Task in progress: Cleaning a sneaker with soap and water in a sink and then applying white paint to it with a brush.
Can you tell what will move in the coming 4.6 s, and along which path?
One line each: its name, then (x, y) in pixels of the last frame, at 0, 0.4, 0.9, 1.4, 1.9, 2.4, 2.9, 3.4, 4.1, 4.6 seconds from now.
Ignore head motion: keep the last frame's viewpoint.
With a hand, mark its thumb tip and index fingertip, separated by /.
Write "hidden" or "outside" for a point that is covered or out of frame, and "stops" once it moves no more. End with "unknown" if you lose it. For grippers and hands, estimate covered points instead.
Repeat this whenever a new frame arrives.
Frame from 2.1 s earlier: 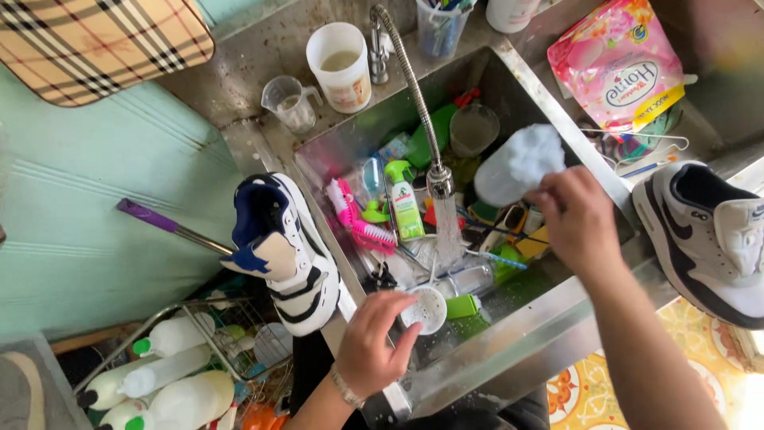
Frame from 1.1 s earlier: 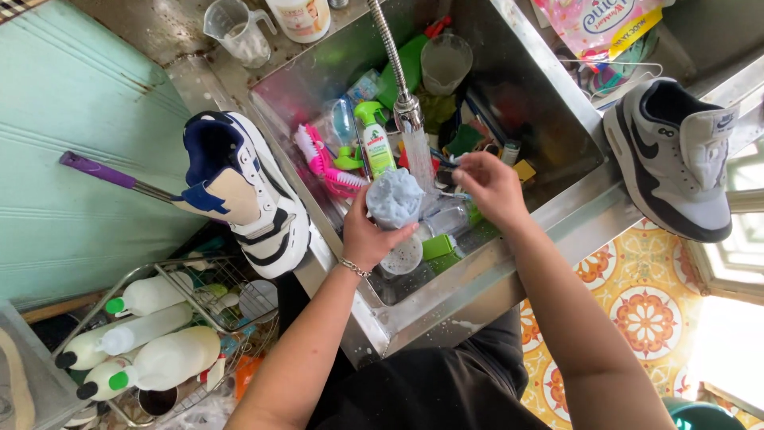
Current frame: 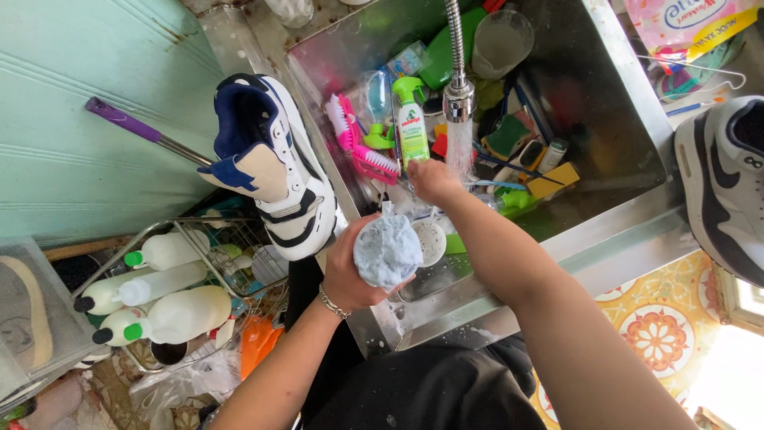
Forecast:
plastic measuring cup of pale blue paste: (388, 251) (386, 250) (386, 250) (386, 249) (410, 218) (438, 199) stops
long blue-handled paintbrush: hidden hidden hidden hidden (570, 117) (525, 194) (490, 199) (475, 213) (466, 222) (469, 230)
left hand: (413, 273)/(380, 220) (413, 271)/(379, 218) (414, 269)/(376, 215) (412, 271)/(376, 216) (423, 248)/(392, 196) (437, 232)/(423, 179) (437, 228)/(431, 177) stops
right hand: (414, 184)/(411, 181) (392, 162)/(390, 145) (525, 107)/(530, 101) (537, 111)/(545, 112) (555, 156)/(540, 166) (497, 199)/(496, 193) (477, 192)/(473, 195) (470, 205)/(464, 209) (472, 211)/(466, 215) (472, 216)/(466, 223)

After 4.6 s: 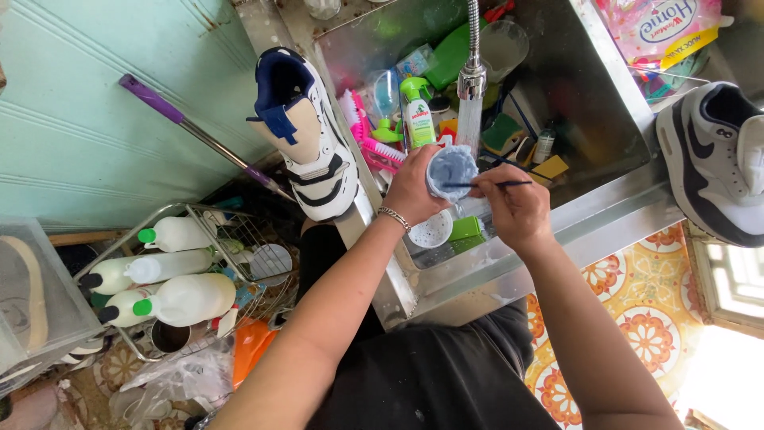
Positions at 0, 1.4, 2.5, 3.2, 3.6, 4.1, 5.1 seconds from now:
plastic measuring cup of pale blue paste: (451, 173) (444, 151) (375, 129) stops
long blue-handled paintbrush: (483, 185) (490, 164) (519, 142) (426, 137) (424, 128) (416, 131) (481, 132)
left hand: (448, 198)/(444, 151) (440, 169)/(436, 131) (449, 188)/(430, 155) (344, 216)/(293, 205) (345, 215)/(300, 199) stops
right hand: (486, 172)/(481, 178) (493, 158)/(488, 160) (566, 143)/(559, 139) (456, 107)/(452, 112) (451, 96)/(453, 100) (436, 98)/(445, 107) (516, 107)/(522, 122)

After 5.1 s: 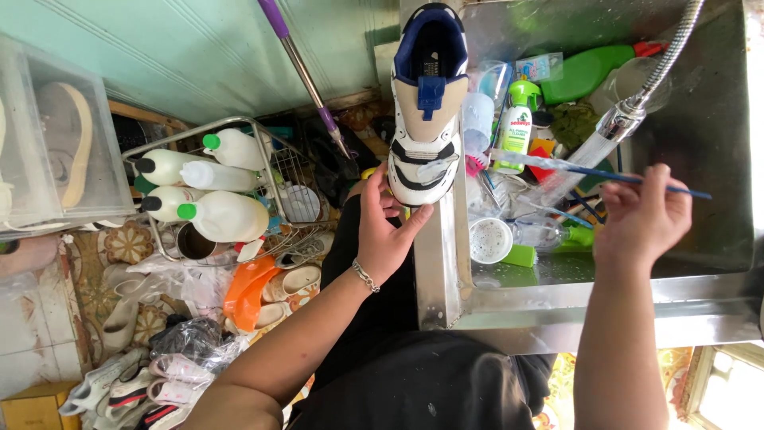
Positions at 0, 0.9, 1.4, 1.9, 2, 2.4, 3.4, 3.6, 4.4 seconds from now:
long blue-handled paintbrush: (599, 174) (630, 199) (590, 203) (596, 196) (596, 195) (590, 189) (635, 219) (629, 213) (660, 230)
left hand: (428, 209)/(386, 165) (412, 178)/(362, 132) (448, 158)/(390, 57) (410, 157)/(383, 62) (404, 150)/(380, 76) (368, 152)/(369, 132) (601, 164)/(586, 159) (590, 152)/(599, 154) (584, 156)/(591, 150)
right hand: (656, 165)/(652, 183) (658, 205)/(654, 207) (619, 196)/(616, 199) (632, 197)/(629, 196) (627, 195)/(623, 192) (625, 189)/(615, 186) (663, 224)/(663, 228) (632, 207)/(634, 205) (635, 202)/(639, 203)

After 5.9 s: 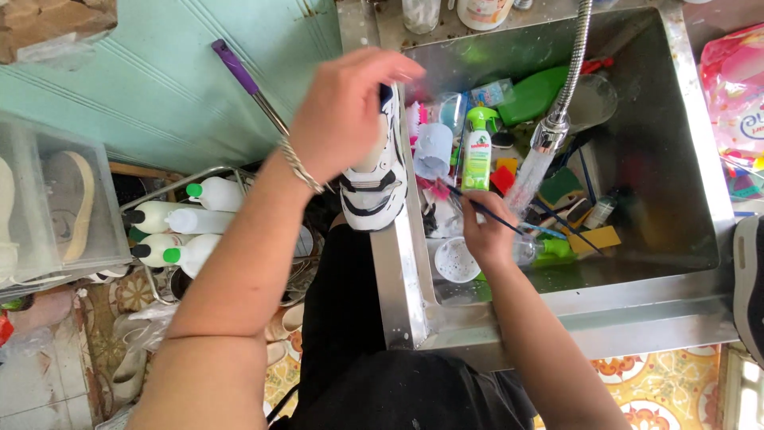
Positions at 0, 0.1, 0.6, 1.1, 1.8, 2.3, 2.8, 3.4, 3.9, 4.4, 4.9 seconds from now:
long blue-handled paintbrush: (480, 208) (463, 195) (470, 184) (571, 254) (600, 295) (575, 313) (554, 314) (564, 319) (539, 326) (543, 334) (546, 326)
white sneaker with navy lining and beige tongue: (374, 153) (374, 153) (371, 144) (395, 222) (414, 245) stops
left hand: (372, 86)/(419, 77) (315, 84)/(365, 73) (339, 117)/(345, 129) (384, 258)/(381, 259) (432, 246)/(412, 244) (420, 246)/(418, 238) (428, 254)/(421, 247) (425, 251)/(422, 243) (424, 242)/(421, 237) (428, 235)/(414, 241) (426, 240)/(416, 242)
right hand: (466, 198)/(467, 195) (451, 187)/(451, 182) (458, 179)/(458, 176) (566, 239)/(565, 236) (606, 291)/(603, 286) (560, 294)/(574, 305) (533, 290)/(544, 303) (539, 293)/(551, 305) (516, 296)/(522, 316) (516, 302)/(516, 321) (519, 291)/(519, 308)

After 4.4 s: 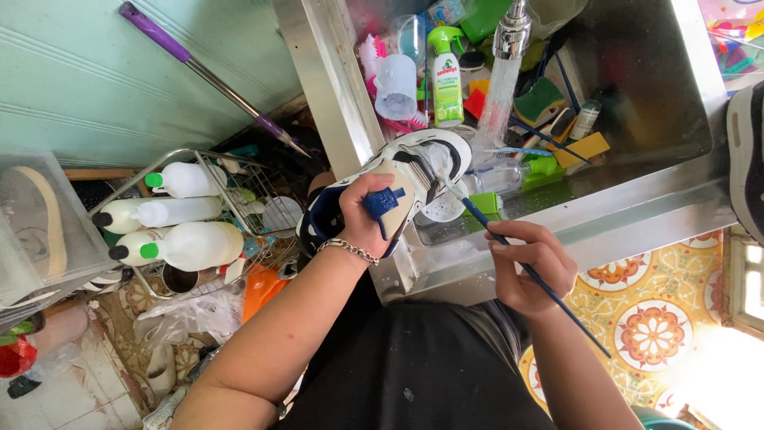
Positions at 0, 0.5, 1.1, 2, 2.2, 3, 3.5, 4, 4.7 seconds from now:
long blue-handled paintbrush: (521, 260) (522, 252) (488, 191) (503, 218) (460, 225) (543, 169) hidden hidden hidden
white sneaker with navy lining and beige tongue: (384, 193) (383, 197) (384, 199) (384, 200) (382, 200) (363, 163) (284, 9) outside outside
left hand: (392, 183)/(379, 191) (393, 188)/(383, 192) (404, 195)/(389, 196) (401, 190)/(387, 193) (403, 186)/(385, 193) (396, 150)/(389, 151) (316, 42)/(299, 41) (307, 19)/outside (346, 8)/outside
right hand: (490, 233)/(492, 253) (491, 222)/(493, 239) (505, 156)/(466, 151) (500, 198)/(483, 202) (459, 213)/(462, 212) (519, 189)/(508, 163) (489, 108)/(490, 94) (495, 110)/(497, 87) (515, 125)/(527, 87)

